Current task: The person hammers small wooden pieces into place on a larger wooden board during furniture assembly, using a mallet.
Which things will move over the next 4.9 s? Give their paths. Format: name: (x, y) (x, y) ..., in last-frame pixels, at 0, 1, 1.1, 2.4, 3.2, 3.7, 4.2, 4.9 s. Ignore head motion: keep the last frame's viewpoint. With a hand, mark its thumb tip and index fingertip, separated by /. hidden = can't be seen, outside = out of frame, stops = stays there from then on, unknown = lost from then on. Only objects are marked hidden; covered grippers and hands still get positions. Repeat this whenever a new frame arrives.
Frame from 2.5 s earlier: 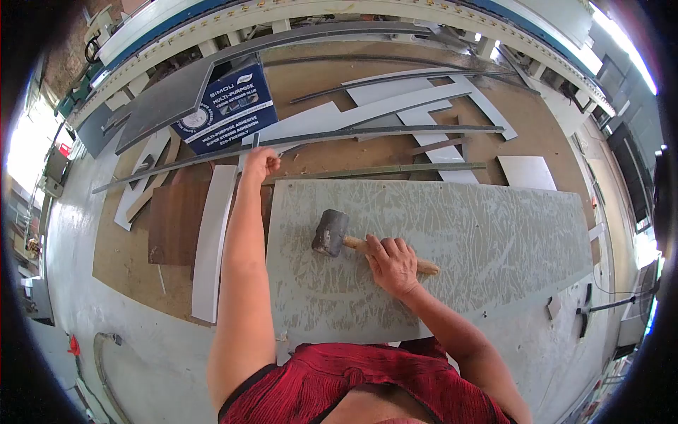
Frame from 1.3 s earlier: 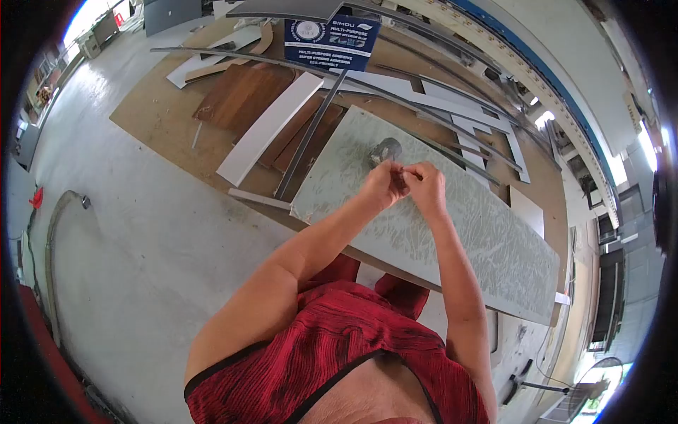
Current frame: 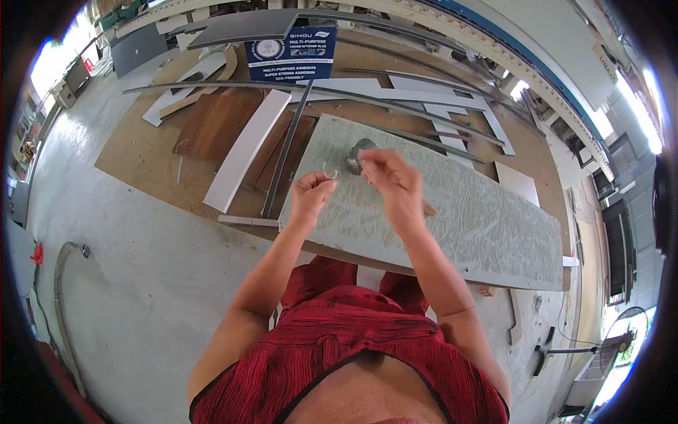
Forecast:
rubber mallet with wooden handle: (366, 161) (366, 161) (366, 161) (366, 161) (366, 161) (366, 161) (369, 163) (299, 176)
handful of small dowel pins: (329, 175) (350, 184) (345, 182) (288, 183) (291, 183) (291, 187) (289, 189) hidden
left hand: (334, 182)/(332, 181) (351, 190)/(351, 187) (351, 191)/(351, 189) (291, 184)/(290, 184) (291, 192)/(290, 188) (292, 192)/(292, 189) (292, 192)/(290, 190) (290, 194)/(288, 194)
right hand: (369, 173)/(365, 164) (363, 191)/(363, 173) (357, 191)/(356, 183) (343, 218)/(339, 204) (306, 187)/(301, 180) (299, 188)/(294, 185) (368, 175)/(374, 153) (310, 188)/(312, 181)

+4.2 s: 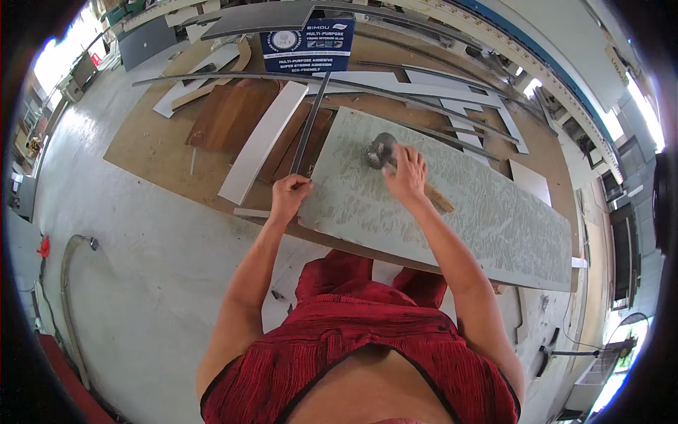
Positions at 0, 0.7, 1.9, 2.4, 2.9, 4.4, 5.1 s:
rubber mallet with wooden handle: (390, 158) (322, 169) (336, 160) (335, 164) (326, 171) (344, 167) (412, 194)
handful of small dowel pins: (308, 182) hidden hidden hidden hidden hidden (331, 154)
left hand: (311, 186)/(309, 183) (310, 188)/(307, 187) (311, 188)/(309, 182) (313, 187)/(310, 181) (309, 188)/(308, 185) (311, 188)/(309, 183) (323, 146)/(335, 144)
right hand: (389, 170)/(396, 148) (333, 182)/(334, 174) (344, 175)/(344, 168) (343, 179)/(343, 171) (335, 185)/(337, 176) (352, 183)/(353, 174) (417, 207)/(421, 195)

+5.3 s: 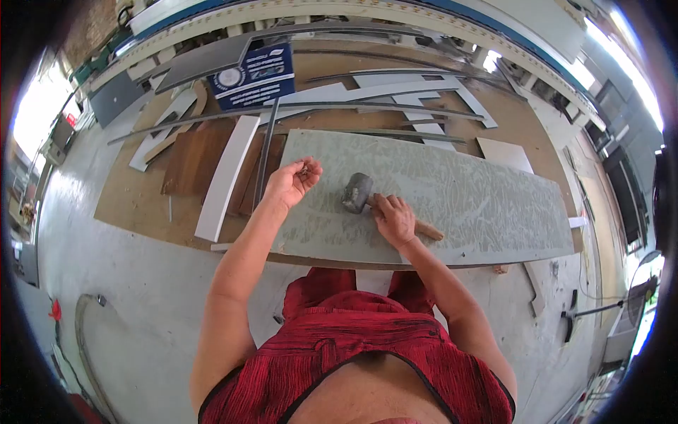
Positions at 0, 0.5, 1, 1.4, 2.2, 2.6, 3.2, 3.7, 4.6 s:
rubber mallet with wooden handle: (370, 199) (368, 199) (368, 199) (368, 199) (374, 201) (374, 200) (375, 199) (389, 183) (394, 131)
handful of small dowel pins: (307, 170) (352, 167) (351, 165) (361, 148) (369, 139) hidden hidden hidden hidden
left hand: (299, 163)/(310, 160) (347, 155)/(359, 156) (346, 154)/(357, 156) (360, 154)/(360, 154) (372, 139)/(370, 140) stops
right hand: (378, 213)/(378, 197) (374, 172)/(373, 163) (356, 164)/(357, 161) (359, 147)/(368, 151) (386, 218)/(388, 203) (386, 215)/(389, 202) (387, 215)/(390, 203) (399, 200)/(401, 190) (399, 151)/(402, 146)

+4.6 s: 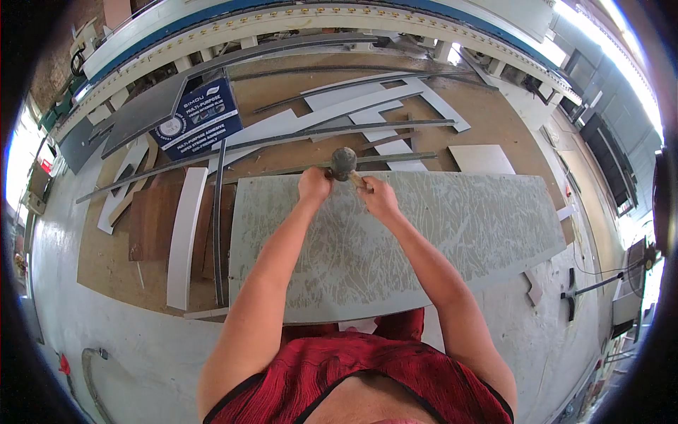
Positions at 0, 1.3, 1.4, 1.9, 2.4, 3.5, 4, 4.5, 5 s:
rubber mallet with wooden handle: (349, 170) (377, 216) (377, 227) (381, 231) (381, 231) (381, 226) (449, 210) (461, 220) (451, 174)
handful of small dowel pins: hidden (313, 190) (319, 193) (356, 197) (375, 191) (368, 169) (372, 162) hidden hidden
left hand: (331, 179)/(328, 178) (306, 183)/(311, 178) (311, 186)/(317, 181) (348, 186)/(358, 181) (366, 180)/(377, 177) (373, 161)/(370, 162) (374, 159)/(371, 161) (389, 174)/(384, 172) (389, 176)/(384, 175)
right hand: (358, 190)/(362, 182) (388, 230)/(391, 216) (390, 239)/(392, 225) (381, 211)/(380, 197) (383, 195)/(386, 186) (391, 243)/(391, 229) (447, 234)/(447, 227) (459, 243)/(458, 236) (445, 199)/(445, 191)

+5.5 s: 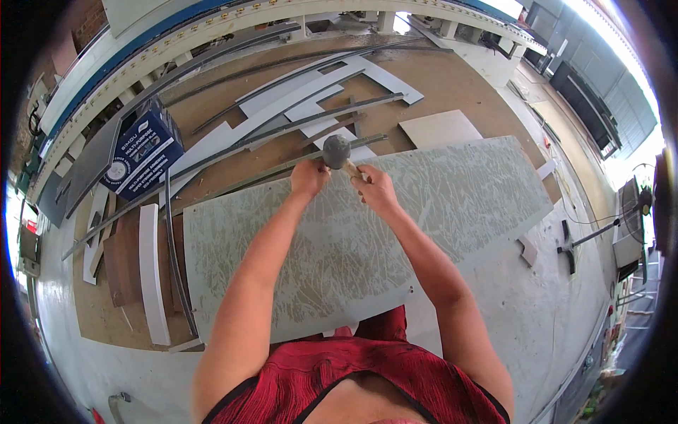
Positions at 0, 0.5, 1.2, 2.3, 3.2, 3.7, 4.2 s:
rubber mallet with wooden handle: (343, 160) (368, 167) (384, 246) hidden (403, 245) (437, 221) (433, 227)
handful of small dowel pins: hidden hidden (314, 191) (306, 274) hidden hidden hidden
left hand: (327, 170)/(324, 169) (327, 172)/(324, 168) (311, 182)/(317, 176) (302, 258)/(308, 255) (353, 208)/(348, 205) (366, 207)/(365, 206) (366, 205)/(366, 208)
right hand: (353, 181)/(356, 172) (378, 193)/(382, 181) (394, 256)/(394, 243) unknown

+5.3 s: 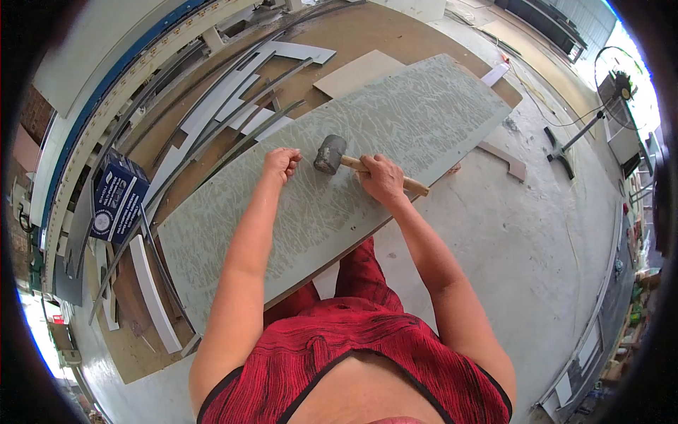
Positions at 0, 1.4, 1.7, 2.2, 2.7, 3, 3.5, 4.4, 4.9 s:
rubber mallet with wooden handle: (346, 161) (311, 149) (311, 147) (330, 144) (350, 154) (354, 161) (369, 165) stops
handful of small dowel pins: hidden hidden hidden hidden (284, 157) (291, 153) (311, 168) (321, 156) (328, 146)
left hand: (298, 150)/(295, 152) (296, 154)/(296, 157) (296, 155)/(297, 158) (293, 154)/(296, 154) (280, 154)/(283, 147) (287, 149)/(290, 141) (296, 151)/(311, 149) (322, 161)/(326, 156) (330, 153)/(333, 150)
right hand: (362, 171)/(364, 164) (327, 166)/(331, 161) (326, 165)/(330, 159) (344, 162)/(348, 157) (362, 168)/(366, 154) (368, 173)/(369, 161) (329, 167)/(322, 156) (330, 155)/(327, 147) (334, 145)/(330, 141)

